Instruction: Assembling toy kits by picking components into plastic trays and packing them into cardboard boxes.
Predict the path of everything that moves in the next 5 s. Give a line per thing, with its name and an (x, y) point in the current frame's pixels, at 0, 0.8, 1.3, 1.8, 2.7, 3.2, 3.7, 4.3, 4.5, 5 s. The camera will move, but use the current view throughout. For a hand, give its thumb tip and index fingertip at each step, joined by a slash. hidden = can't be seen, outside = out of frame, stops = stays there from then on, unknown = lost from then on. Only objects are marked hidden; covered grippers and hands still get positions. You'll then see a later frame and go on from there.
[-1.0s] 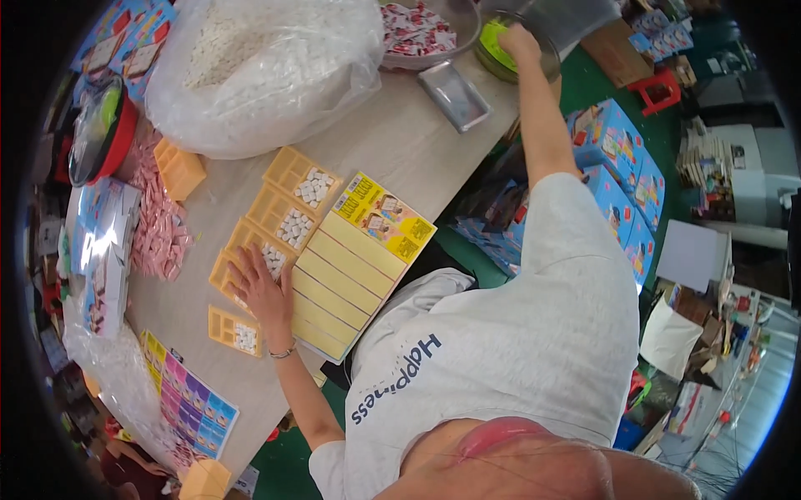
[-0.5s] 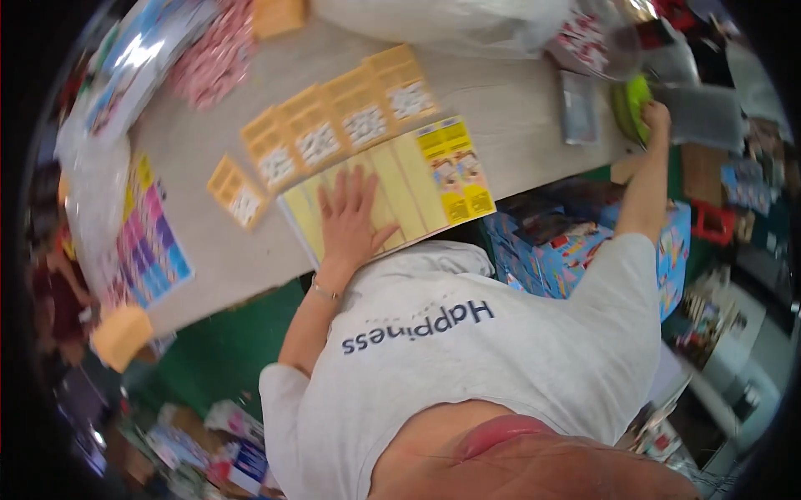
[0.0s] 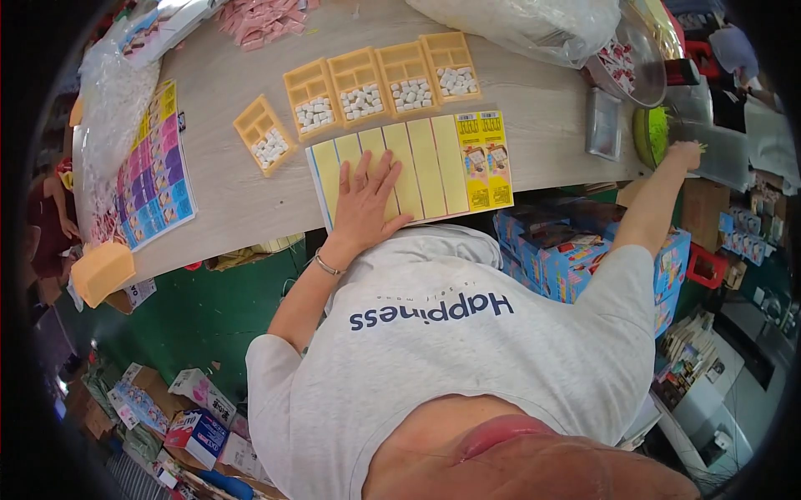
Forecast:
thin green plastic sticks: (700, 149) (424, 87) hidden hidden hidden hidden hidden hidden hidden hidden
thin green plastic sticks: hidden hidden hidden hidden hidden hidden hidden (659, 59) (450, 43) (319, 59)
left hand: (410, 214)/(399, 162) (410, 81)/(411, 80) (394, 51)/(391, 48) (392, 56)/(392, 53) (283, 140)/(284, 133) (255, 168)/(232, 160) (262, 157)/(242, 151) (266, 159)/(248, 152) (276, 149)/(249, 142) (280, 153)/(255, 142)
right hand: (689, 128)/(685, 126) (440, 75)/(428, 87) (459, 48)/(452, 39) (462, 42)/(455, 34) (363, 59)/(360, 53) (670, 118)/(673, 121) (669, 129)/(672, 132) (666, 77)/(663, 74) (479, 30)/(467, 23) (314, 61)/(316, 53)

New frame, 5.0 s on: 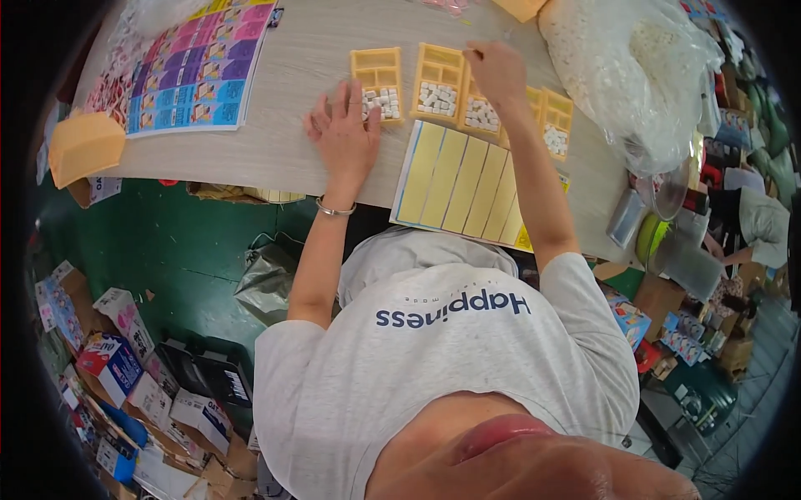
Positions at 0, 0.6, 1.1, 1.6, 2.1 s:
small pink packet: hidden hidden hidden (407, 39) (375, 62)
left hand: (378, 109)/(358, 82) (326, 98)/(310, 83) (364, 67)/(356, 68) (376, 59)/(366, 55) (363, 62)/(358, 51)
right hand: (465, 50)/(466, 42) (410, 9)/(410, 4) outside (413, 42)/(415, 36) (400, 35)/(399, 30)

